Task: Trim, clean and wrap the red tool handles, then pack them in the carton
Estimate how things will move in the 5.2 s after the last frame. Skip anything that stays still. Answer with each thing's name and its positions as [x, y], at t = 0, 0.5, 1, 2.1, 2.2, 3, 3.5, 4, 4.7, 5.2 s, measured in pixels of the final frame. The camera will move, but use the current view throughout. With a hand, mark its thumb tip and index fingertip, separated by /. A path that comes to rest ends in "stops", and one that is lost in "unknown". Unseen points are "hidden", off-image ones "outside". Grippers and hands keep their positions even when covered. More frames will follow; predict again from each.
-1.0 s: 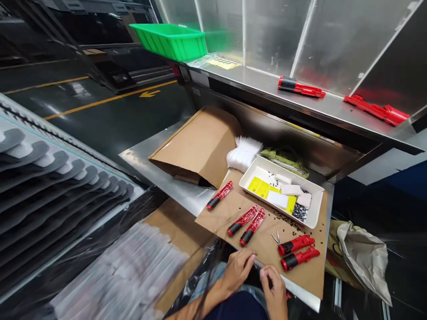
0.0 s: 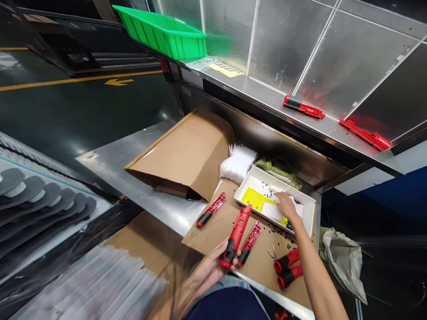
red and black tool handle: [236, 236] [263, 237] [270, 234] [272, 243] [269, 244] [270, 241] [271, 239] [269, 241] [270, 241] [273, 242]
white sponge block: [279, 192] [291, 195] [315, 217] [301, 223] [278, 238] [284, 234] [313, 238] [277, 241] [291, 233] [306, 228]
left hand: [225, 240]/[236, 235] [253, 241]/[261, 230] [269, 256]/[265, 231] [263, 234]/[271, 242] [263, 234]/[269, 241] unknown
right hand: [273, 204]/[273, 197] [281, 205]/[283, 199] [315, 223]/[313, 209] [288, 241]/[289, 222] [284, 244]/[284, 224] [279, 248]/[278, 228] [308, 242]/[315, 224] [281, 248]/[281, 229] [294, 236]/[297, 219] [301, 239]/[301, 221]

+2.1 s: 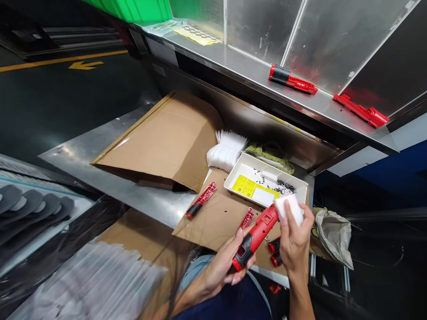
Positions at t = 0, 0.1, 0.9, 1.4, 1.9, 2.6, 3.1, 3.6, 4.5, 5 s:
white sponge block: [290, 211] [266, 227] [273, 223] [301, 225] [264, 231] [279, 222] [294, 216] [290, 219] [305, 227] [303, 220]
right hand: [274, 232]/[275, 213] [270, 234]/[270, 215] [265, 239]/[263, 219] [295, 231]/[302, 213] [267, 239]/[266, 221] [281, 226]/[283, 209] [287, 228]/[287, 211] [287, 228]/[284, 212] [301, 242]/[300, 222] [307, 224]/[307, 201]

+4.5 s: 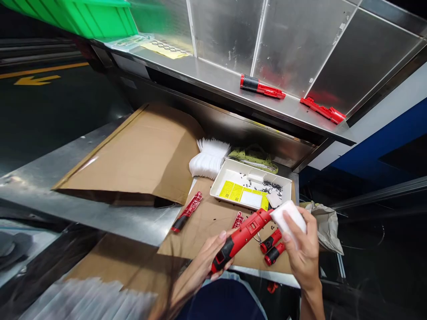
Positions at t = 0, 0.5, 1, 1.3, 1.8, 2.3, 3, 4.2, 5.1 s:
red and black tool handle: [241, 238] [243, 243] [245, 241] [246, 240] [244, 243] [232, 261] outside outside [207, 217]
white sponge block: [289, 220] [288, 213] [286, 209] [289, 211] [287, 210] [287, 214] [251, 309] outside [280, 258]
right hand: [283, 233]/[280, 214] [287, 215]/[287, 195] [278, 208]/[279, 205] [276, 211]/[278, 208] [276, 208]/[277, 207] [276, 221]/[280, 203] outside/[236, 318] outside [283, 260]/[280, 236]

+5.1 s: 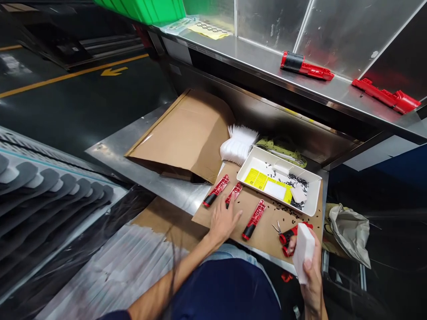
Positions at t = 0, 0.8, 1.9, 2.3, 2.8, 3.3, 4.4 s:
red and black tool handle: [254, 220] [253, 237] [267, 228] [264, 234] [269, 237] [272, 235] hidden
white sponge block: [304, 252] [274, 215] [280, 232] [288, 221] [277, 230] [269, 234] [272, 227]
left hand: [241, 212]/[235, 196] [251, 222]/[259, 234] [251, 229]/[266, 218] [249, 211]/[272, 223] [255, 215]/[270, 241] [256, 215]/[270, 243] unknown
right hand: [308, 255]/[304, 231] [271, 226]/[273, 207] [286, 244]/[285, 225] [283, 236]/[282, 218] [282, 236]/[279, 218] [278, 239]/[271, 222] [278, 232]/[272, 215]

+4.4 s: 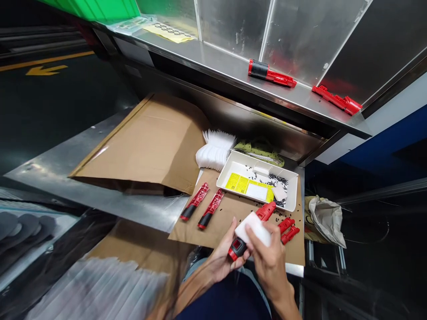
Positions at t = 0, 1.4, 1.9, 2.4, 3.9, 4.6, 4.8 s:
red and black tool handle: hidden [253, 238] [216, 308] hidden [227, 312] [224, 214] [224, 209]
white sponge block: [254, 230] [278, 210] [264, 295] [261, 315] [284, 309] [302, 265] [313, 262]
right hand: [260, 234]/[252, 219] [279, 220]/[273, 205] [281, 310]/[254, 275] outside/[241, 318] [279, 308]/[262, 315] [307, 271]/[297, 250] [313, 263]/[307, 244]

